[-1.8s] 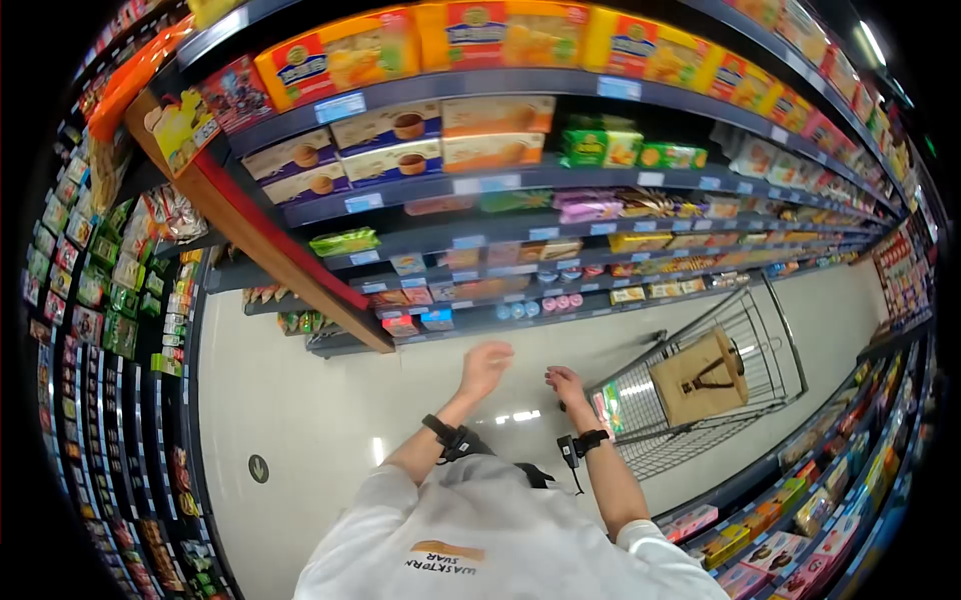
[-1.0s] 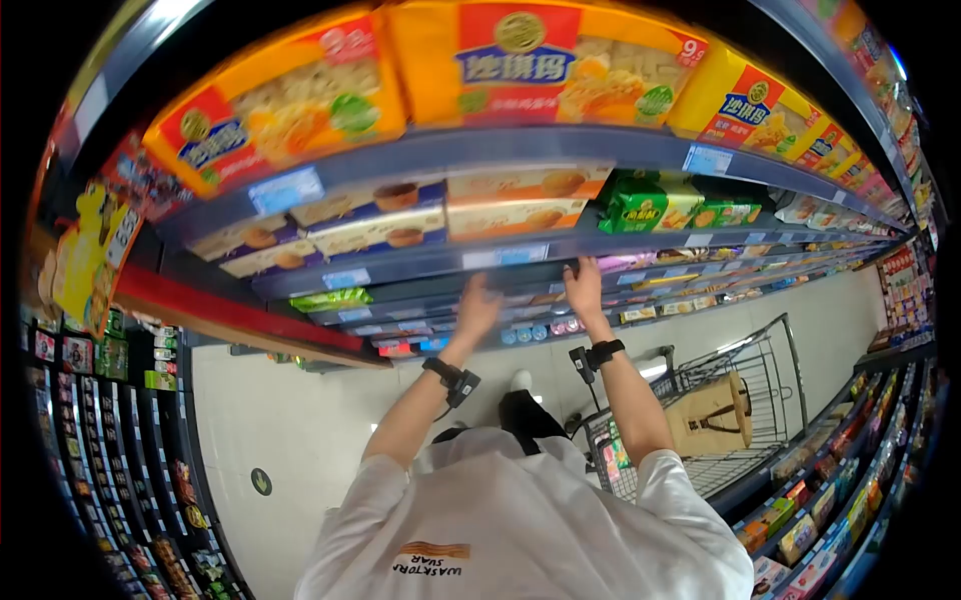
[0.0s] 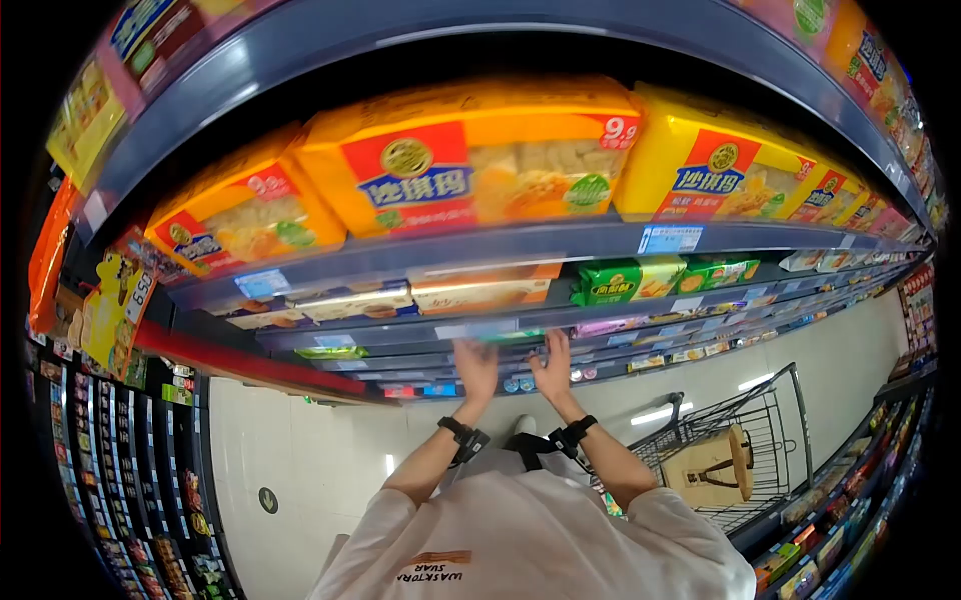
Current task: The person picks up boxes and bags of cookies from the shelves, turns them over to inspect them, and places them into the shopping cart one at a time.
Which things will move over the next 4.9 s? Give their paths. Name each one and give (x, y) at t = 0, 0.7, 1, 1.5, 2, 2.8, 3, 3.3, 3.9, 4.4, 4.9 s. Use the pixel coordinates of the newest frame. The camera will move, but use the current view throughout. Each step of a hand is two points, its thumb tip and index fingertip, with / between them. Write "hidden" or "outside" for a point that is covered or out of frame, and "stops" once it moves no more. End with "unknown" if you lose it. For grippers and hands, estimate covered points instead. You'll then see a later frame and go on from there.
green cookie packet: (510, 334) (493, 413) (523, 486) (592, 562) (636, 566) (625, 505) (623, 502) (618, 495) stops
left hand: (492, 349)/(473, 336) (481, 415)/(471, 397) (509, 463)/(503, 454) (583, 539)/(580, 529) (637, 545)/(631, 531) (625, 490)/(620, 477) (622, 491)/(616, 478) (626, 505)/(622, 501) (569, 553)/(568, 547) (499, 549)/(496, 542) (502, 515)/(500, 510)
right hand: (537, 353)/(548, 328) (551, 399)/(550, 389) (567, 493)/(565, 486) (606, 576)/(608, 571) (635, 580)/(637, 574) (626, 516)/(634, 517) (621, 513)/(629, 513) (627, 531)/(628, 527) (591, 586)/(612, 569) (581, 580)/(606, 561) (588, 565)/(619, 544)

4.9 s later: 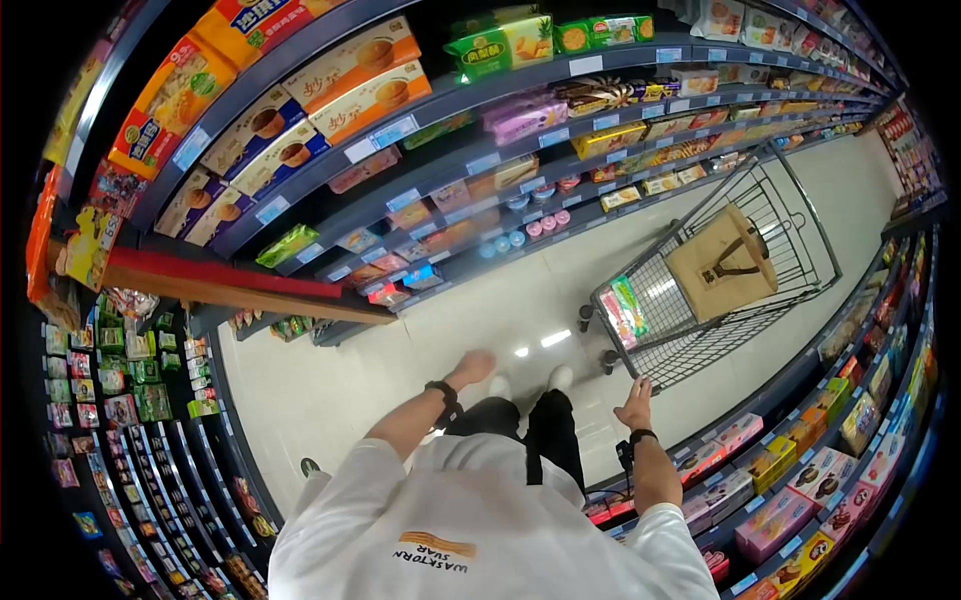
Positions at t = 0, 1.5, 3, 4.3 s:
purple cookie packet: (530, 120) hidden (700, 347) (678, 258)
left hand: (495, 362)/(494, 359) (502, 159)/(484, 149) (677, 318)/(681, 310) (660, 260)/(654, 250)
right hand: (615, 408)/(642, 375) (550, 127)/(559, 113) (693, 376)/(704, 372) (666, 292)/(662, 295)

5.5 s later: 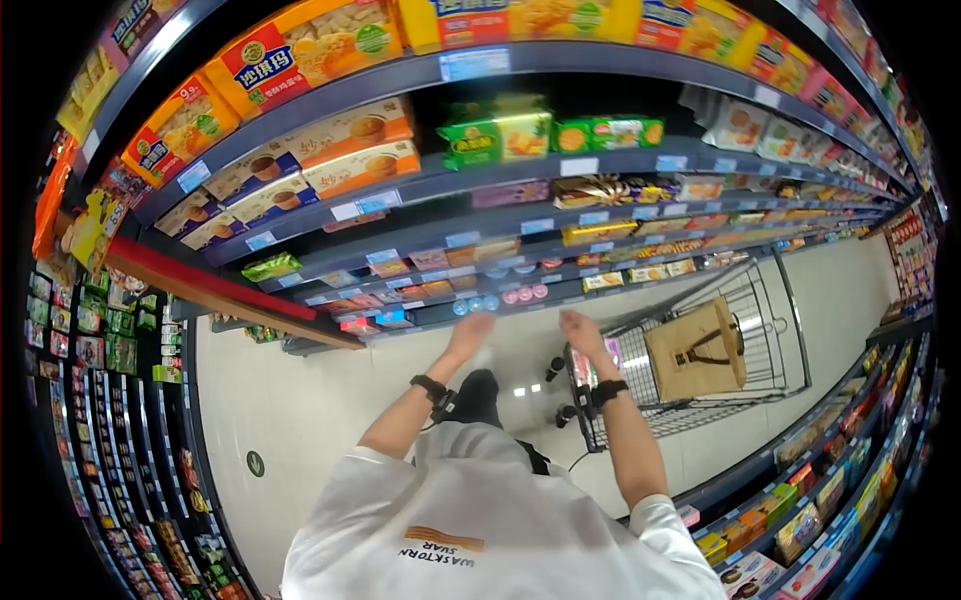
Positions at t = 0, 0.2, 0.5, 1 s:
purple cookie packet: (510, 193) (510, 193) (503, 201) (488, 214)
left hand: (488, 324)/(489, 316) (477, 254)/(471, 239) (478, 218)/(472, 217) (466, 219)/(450, 211)
right hand: (561, 322)/(563, 313) (543, 226)/(545, 215) (526, 193)/(529, 187) (511, 220)/(533, 197)

